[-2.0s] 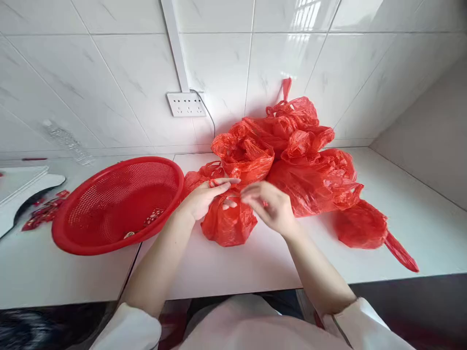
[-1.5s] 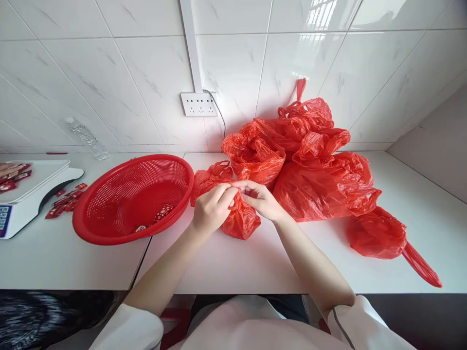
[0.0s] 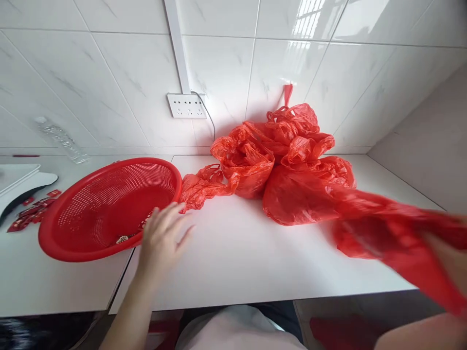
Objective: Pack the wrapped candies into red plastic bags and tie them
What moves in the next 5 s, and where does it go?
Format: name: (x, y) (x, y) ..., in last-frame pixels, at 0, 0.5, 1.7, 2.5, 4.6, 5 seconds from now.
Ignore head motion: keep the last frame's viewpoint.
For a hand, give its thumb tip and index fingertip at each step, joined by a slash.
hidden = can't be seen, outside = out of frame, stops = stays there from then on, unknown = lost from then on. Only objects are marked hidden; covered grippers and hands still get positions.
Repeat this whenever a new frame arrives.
red plastic bag: hidden hidden (232, 208) (222, 214) hidden hidden
left hand: (193, 229)/(195, 214) (158, 220)/(159, 210) (195, 216)/(189, 224) (193, 221)/(200, 220) (149, 212)/(142, 207) (148, 236)/(152, 213)

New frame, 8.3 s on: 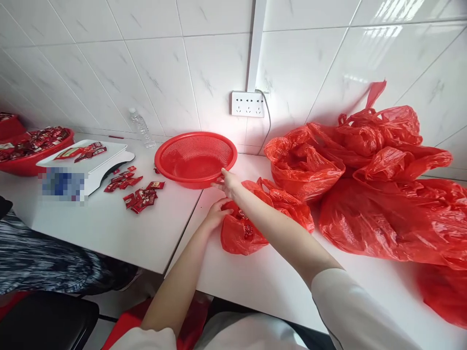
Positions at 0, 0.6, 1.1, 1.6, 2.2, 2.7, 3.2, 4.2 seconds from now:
red plastic colander: (196, 158) (199, 157) (199, 157) (198, 156) (184, 168) stops
red plastic bag: (243, 229) (247, 216) (234, 206) (225, 207) (227, 207) (243, 212) (259, 222) (264, 224)
few red and white wrapped candies: (246, 227) (246, 227) hidden hidden hidden hidden hidden (264, 239)
left hand: (234, 211)/(237, 201) (245, 243)/(252, 241) (193, 202)/(200, 191) (196, 180)/(195, 173) (175, 193)/(180, 184) (210, 224)/(207, 226) (221, 232)/(208, 238) (223, 224)/(222, 224)
right hand: (220, 170)/(216, 173) (252, 205)/(246, 195) (264, 191)/(263, 186) (259, 197)/(256, 193) (254, 197)/(252, 192) (280, 178)/(281, 191) (296, 175)/(290, 187) (319, 177)/(306, 184)

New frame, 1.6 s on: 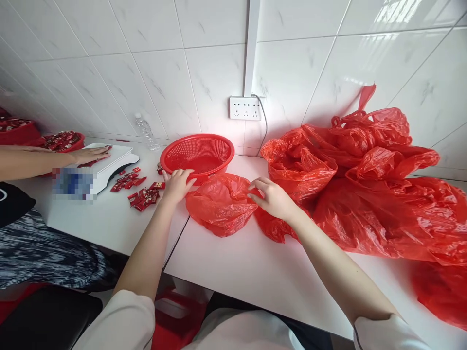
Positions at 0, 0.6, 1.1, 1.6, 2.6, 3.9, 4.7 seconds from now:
red plastic colander: (197, 157) (183, 168) stops
red plastic bag: (221, 204) (223, 205) (238, 210) (252, 218) (254, 219) (261, 228) (262, 225)
left hand: (195, 180)/(194, 173) (174, 191)/(180, 182) (207, 221)/(205, 223) (217, 228)/(204, 234) (217, 219)/(217, 220) (263, 189)/(273, 190) (257, 202)/(265, 205)
right hand: (252, 195)/(250, 192) (249, 195)/(247, 191) (271, 177)/(273, 189) (283, 173)/(279, 185) (302, 175)/(291, 181) (276, 192)/(275, 187) (267, 192)/(251, 194)

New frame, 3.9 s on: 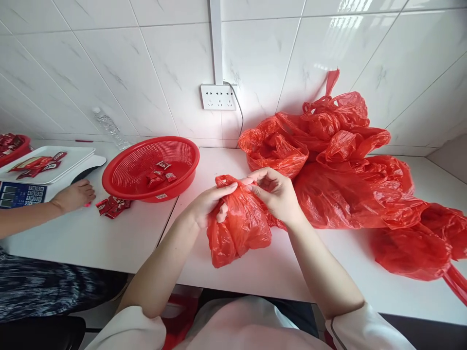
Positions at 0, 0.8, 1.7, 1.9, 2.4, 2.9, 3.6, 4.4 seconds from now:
red plastic bag: (237, 224) (238, 220) (235, 218) (219, 224) outside hidden hidden hidden
red plastic bag: (280, 218) (280, 218) (280, 218) (280, 218) (280, 218) (275, 214) (213, 190) (215, 191)
crumpled red plastic bag: hidden hidden hidden hidden hidden hidden (320, 221) (244, 162)
left hand: (236, 184)/(248, 183) (230, 197)/(239, 200) (207, 229)/(215, 214) (206, 227)/(216, 209) (241, 218)/(246, 218) (250, 218)/(249, 204) (187, 213)/(191, 203) (194, 212)/(195, 206)
right hand: (248, 186)/(248, 181) (240, 187)/(226, 190) (252, 201)/(254, 182) (227, 228)/(223, 212) outside unknown

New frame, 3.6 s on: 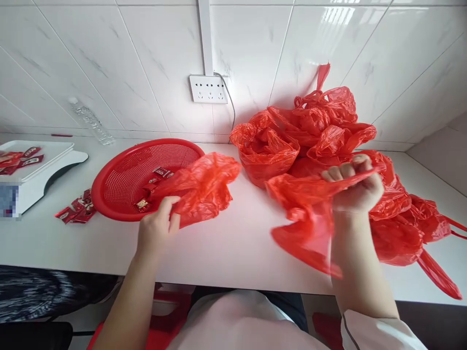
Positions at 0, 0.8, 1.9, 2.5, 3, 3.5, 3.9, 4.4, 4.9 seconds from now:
red plastic bag: (201, 188) (196, 190) (241, 220) (226, 222) (223, 221) (220, 220) (220, 221) (225, 221) (231, 212)
crumpled red plastic bag: (310, 216) (237, 157) (216, 169) stops
handful of red wrapped candies: (152, 184) (152, 184) (152, 184) (152, 184) (152, 184) (150, 189) (157, 185) (197, 204) (229, 210)
left hand: (176, 212)/(181, 202) (182, 211)/(183, 204) (219, 227)/(215, 208) (215, 235)/(222, 211) (202, 199)/(205, 190) (173, 192)/(160, 173) (166, 192)/(165, 187) (203, 214)/(209, 203) (229, 217)/(225, 201)
right hand: (355, 164)/(347, 169) (254, 168)/(244, 144) (265, 211)/(261, 216) (253, 223)/(245, 207) unknown

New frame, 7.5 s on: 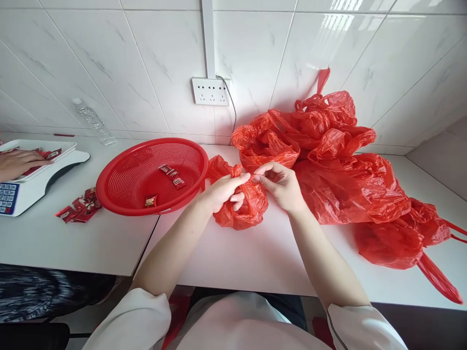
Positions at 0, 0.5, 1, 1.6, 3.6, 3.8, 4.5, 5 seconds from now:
red plastic bag: (242, 202) (233, 202) (247, 208) (238, 201) outside (459, 221) stops
crumpled red plastic bag: (220, 168) (220, 168) (220, 168) (220, 168) (224, 173) (230, 181) (227, 202) (249, 224)
left hand: (252, 174)/(250, 187) (246, 178)/(254, 178) (243, 186)/(256, 178) (222, 185)/(232, 176) (219, 190)/(216, 179) (225, 200)/(226, 193) (212, 207)/(212, 210) (210, 208)/(212, 209)
right hand: (257, 176)/(259, 175) (253, 210)/(253, 210) (246, 183)/(236, 191) (264, 181)/(272, 183) (452, 199)/outside (429, 191)/(463, 174) (243, 213)/(237, 216) (299, 190)/(293, 201)

